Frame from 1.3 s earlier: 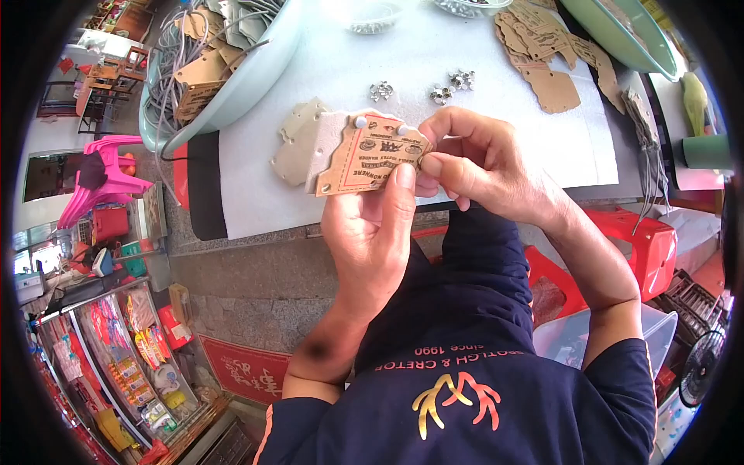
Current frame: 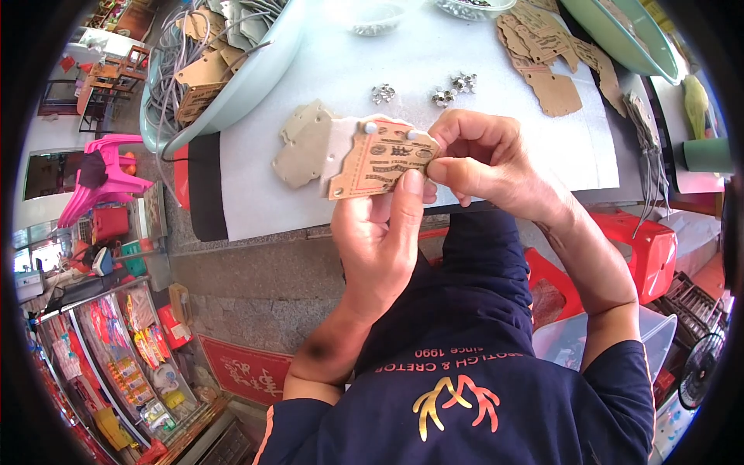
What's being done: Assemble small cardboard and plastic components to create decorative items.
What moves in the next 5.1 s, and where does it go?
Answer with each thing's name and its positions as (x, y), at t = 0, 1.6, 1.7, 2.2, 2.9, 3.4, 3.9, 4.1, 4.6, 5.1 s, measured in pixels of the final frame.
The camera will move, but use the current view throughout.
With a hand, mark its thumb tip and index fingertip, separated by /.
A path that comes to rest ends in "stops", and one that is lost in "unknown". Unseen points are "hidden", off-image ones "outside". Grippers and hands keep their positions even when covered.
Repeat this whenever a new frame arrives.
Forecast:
brown printed cardboard tag: hidden hidden hidden (562, 22) (364, 237) (331, 238) (318, 217) (339, 197) (327, 187) (320, 206)
pale grey plastic backing piece: (301, 151) (301, 151) (301, 151) (301, 151) (301, 151) (293, 152) (345, 174) (376, 168) (404, 145) (446, 232)
left hand: (418, 178)/(415, 145) (400, 168)/(408, 172) (403, 168)/(408, 172) (407, 171)/(413, 173) (352, 250)/(357, 241) (324, 253)/(330, 245) (296, 235)/(309, 223) (314, 214)/(333, 200) (307, 223)/(321, 187) (293, 225)/(298, 185)
right hand: (438, 167)/(429, 164) (543, 24)/(549, 21) (527, 26)/(546, 27) (579, 17)/(573, 19) (357, 156)/(358, 132) (327, 137)/(322, 110) (407, 149)/(387, 154) (426, 156)/(405, 160) (448, 147)/(430, 152) (479, 188)/(484, 183)

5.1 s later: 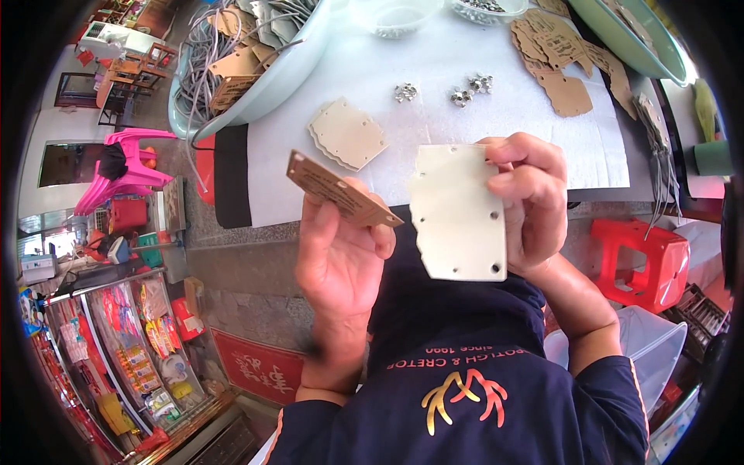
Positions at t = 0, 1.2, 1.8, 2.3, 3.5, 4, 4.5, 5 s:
brown printed cardboard tag: (344, 194) (388, 184) (419, 202) (437, 181) (452, 192) (460, 189) (468, 189) (506, 200)
pale grey plastic backing piece: (459, 213) (411, 164) (440, 163) (430, 166) (410, 179) (417, 185) (426, 188) (473, 196)
left hand: (318, 210)/(325, 174) (404, 182)/(373, 155) (445, 209)/(408, 156) (416, 193)/(413, 158) (421, 181)/(445, 149) (466, 199)/(447, 139) (382, 158)/(457, 146) (440, 164)/(486, 170)
right hand: (491, 180)/(495, 174) (436, 198)/(425, 189) (448, 177)/(439, 155) (474, 167)/(465, 126) (482, 163)/(468, 137) (493, 165)/(480, 146) (497, 169)/(485, 138) (535, 170)/(514, 148)

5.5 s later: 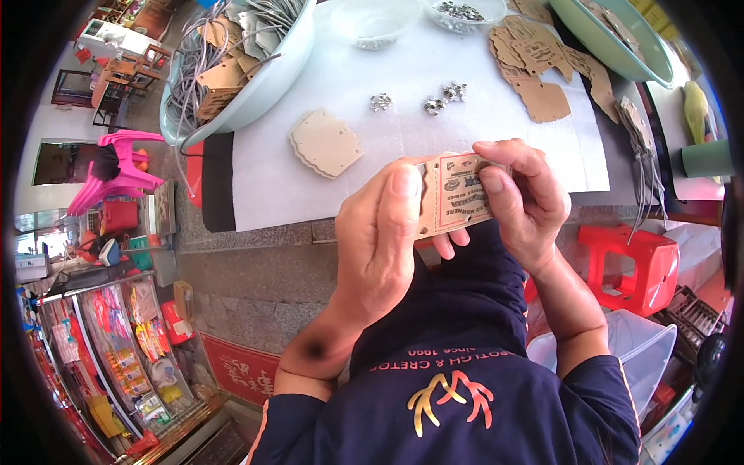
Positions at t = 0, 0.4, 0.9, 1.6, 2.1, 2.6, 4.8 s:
brown printed cardboard tag: (457, 194) (452, 197) (451, 195) (445, 188) (440, 177) (421, 181) (426, 207)
pale grey plastic backing piece: (423, 198) (424, 169) (414, 190) (406, 182) (391, 169) (372, 170) (369, 185)
left hand: (395, 167)/(453, 172) (385, 163)/(444, 168) (385, 164)/(447, 170) (381, 157)/(439, 161) (411, 169)/(427, 153) (390, 171)/(383, 147) (384, 202)/(391, 162)
right hand: (481, 174)/(477, 148) (473, 180)/(473, 148) (473, 175)/(471, 147) (465, 171)/(468, 143) (457, 167)/(461, 139) (441, 173)/(441, 147) (454, 182)/(440, 182)

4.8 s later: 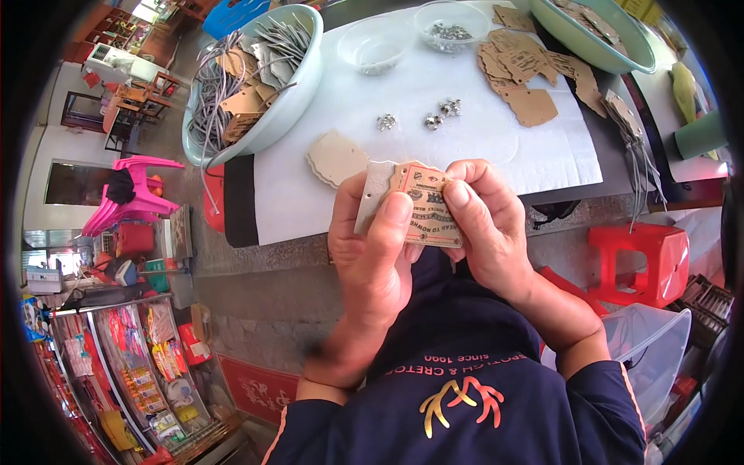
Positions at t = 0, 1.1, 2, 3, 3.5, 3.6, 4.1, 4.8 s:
brown printed cardboard tag: (427, 207) (415, 223) (389, 219) (389, 211) (395, 211) (395, 210) (401, 186) (415, 183)
pale grey plastic backing piece: (378, 191) (375, 204) (356, 201) (356, 194) (362, 190) (363, 189) (366, 162) (384, 153)
small metal rivet post: hidden hidden hidden hidden hidden hidden (396, 147) (414, 144)
left hand: (390, 203)/(395, 171) (391, 214)/(394, 196) (368, 212)/(366, 187) (370, 204)/(370, 181) (372, 199)/(375, 183) (372, 199)/(377, 183) (382, 170)/(379, 151) (400, 164)/(394, 145)
right hand: (449, 184)/(438, 186) (435, 212)/(435, 211) (407, 107)/(406, 106) (405, 109)/(411, 105) (408, 114)/(411, 109) (411, 115)/(414, 110) (405, 141)/(404, 141) (421, 144)/(423, 147)

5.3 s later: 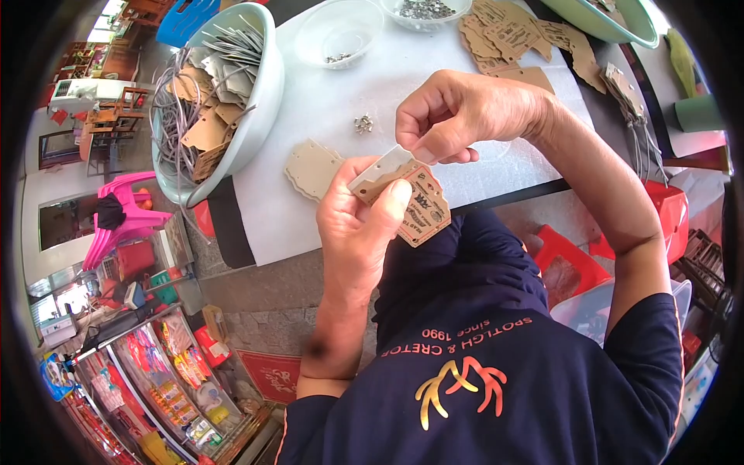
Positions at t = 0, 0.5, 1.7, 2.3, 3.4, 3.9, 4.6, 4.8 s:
brown printed cardboard tag: (413, 202) (413, 200) (400, 212) (408, 222) (411, 218) (412, 218) (410, 212) (409, 206)
pale grey plastic backing piece: (382, 169) (383, 167) (359, 188) (376, 191) stops
left hand: (400, 187)/(395, 162) (401, 188)/(398, 163) (377, 188)/(381, 165) (387, 202)/(396, 185) (394, 195)/(397, 178) (398, 198)/(403, 178) (393, 193)/(394, 173) (392, 190)/(387, 168)
right hand: (423, 157)/(425, 165) (436, 171)/(424, 172) (415, 193)/(414, 186) (422, 202)/(420, 197) (439, 124)/(444, 117) (439, 118)/(441, 109) (460, 143)/(466, 135) (448, 162)/(448, 151)

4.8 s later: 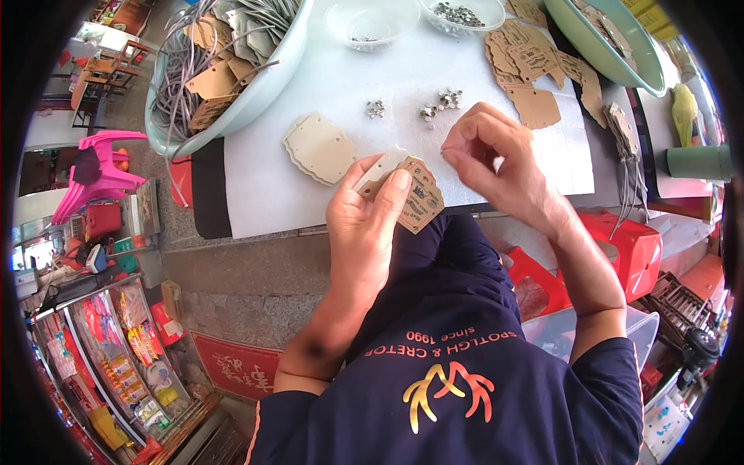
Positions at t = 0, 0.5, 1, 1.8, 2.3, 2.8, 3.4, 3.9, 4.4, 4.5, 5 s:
brown printed cardboard tag: (413, 195) (428, 197) (431, 199) (430, 194) (428, 194) (425, 190) (417, 195) (417, 196) (391, 186) (387, 186) (359, 203)
pale grey plastic backing piece: (380, 172) (394, 174) (401, 175) (400, 178) (399, 177) (400, 179) (412, 183) (384, 166) (350, 157) (348, 158) (333, 178)
small silver rivet cap: (443, 152) (430, 165) (432, 167) (433, 170) (431, 169) (429, 169) (423, 165) (418, 161) (382, 145) (378, 149) (354, 172)
left hand: (400, 175)/(396, 154) (413, 175)/(410, 155) (421, 179)/(418, 161) (419, 181)/(416, 166) (419, 180)/(416, 165) (417, 181)/(415, 167) (430, 189)/(417, 179) (407, 172)/(397, 157) (377, 168)/(375, 143) (385, 178)/(390, 155) (369, 201)/(367, 175)
right hand: (455, 160)/(457, 150) (439, 174)/(445, 164) (439, 178)/(447, 171) (439, 179)/(446, 170) (437, 178)/(444, 169) (430, 179)/(430, 158) (442, 183)/(448, 168) (440, 162)/(422, 154) (430, 196)/(419, 198) (426, 198)/(418, 200) (413, 188)/(413, 185)

